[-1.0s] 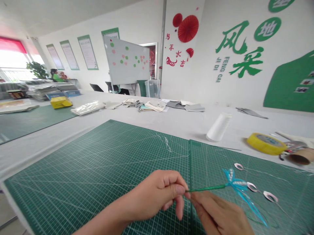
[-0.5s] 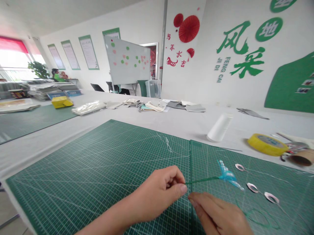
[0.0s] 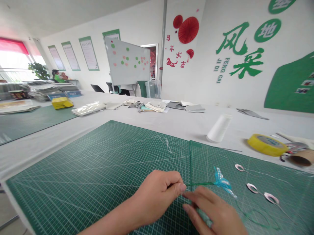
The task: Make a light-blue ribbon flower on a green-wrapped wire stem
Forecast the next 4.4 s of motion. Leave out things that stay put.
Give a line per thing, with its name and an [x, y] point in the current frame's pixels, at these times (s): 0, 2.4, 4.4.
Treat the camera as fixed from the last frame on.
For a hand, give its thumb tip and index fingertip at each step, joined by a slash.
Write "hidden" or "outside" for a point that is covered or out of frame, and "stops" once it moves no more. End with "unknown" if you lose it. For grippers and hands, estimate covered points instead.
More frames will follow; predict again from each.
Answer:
light-blue ribbon flower on green stem: [216, 183] [207, 173] [232, 204]
left hand: [184, 185]/[176, 198] [174, 178]/[172, 181] [183, 194]/[182, 202]

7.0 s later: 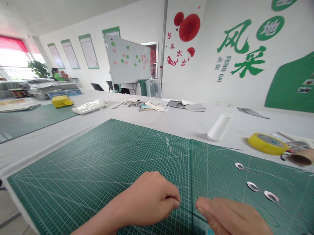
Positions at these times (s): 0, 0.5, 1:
light-blue ribbon flower on green stem: [206, 225] [204, 173] [221, 186]
left hand: [173, 203]/[173, 220] [173, 175]/[173, 188] [181, 185]/[179, 191]

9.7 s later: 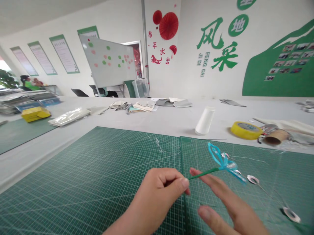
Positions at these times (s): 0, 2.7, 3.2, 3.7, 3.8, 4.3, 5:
light-blue ribbon flower on green stem: [219, 169] [220, 165] [223, 169] [221, 167] [221, 166] [222, 167] [212, 231]
green wrapping thread: hidden hidden hidden [266, 211] [267, 215] [274, 219] [274, 221]
left hand: [186, 182]/[188, 200] [197, 185]/[187, 187] [190, 185]/[187, 190] [191, 185]/[189, 194] [192, 185]/[190, 195] [196, 187]/[190, 191] [192, 218]/[190, 230]

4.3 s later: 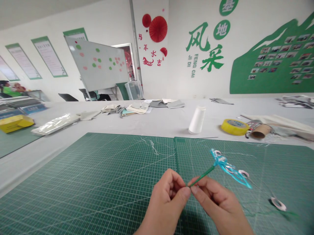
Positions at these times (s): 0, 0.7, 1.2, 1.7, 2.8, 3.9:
light-blue ribbon flower on green stem: [214, 166] [207, 234] [209, 230] [195, 176] outside [195, 176]
green wrapping thread: [262, 213] [262, 216] [260, 215] [256, 214] [258, 217] [256, 217]
left hand: [190, 189]/[184, 193] [187, 223]/outside [173, 208]/[168, 225] [169, 178]/[166, 192] [180, 221]/outside [168, 180]/[167, 194]
right hand: [192, 186]/[189, 192] [188, 209]/[190, 216] [190, 197]/[190, 207] [188, 204]/[184, 209] [184, 194]/[186, 202] [187, 205]/[181, 212]

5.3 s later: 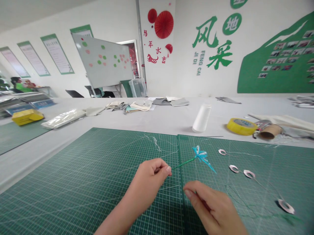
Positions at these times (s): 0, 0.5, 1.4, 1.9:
light-blue ribbon flower on green stem: [195, 158] [232, 231] [199, 179] [200, 167]
green wrapping thread: [259, 213] [267, 216] [259, 217] [255, 218]
left hand: [170, 168]/[170, 179] [184, 207]/[183, 224] [170, 179]/[169, 192] [173, 173]/[172, 185]
right hand: [188, 194]/[185, 202] [188, 187]/[190, 195] unknown

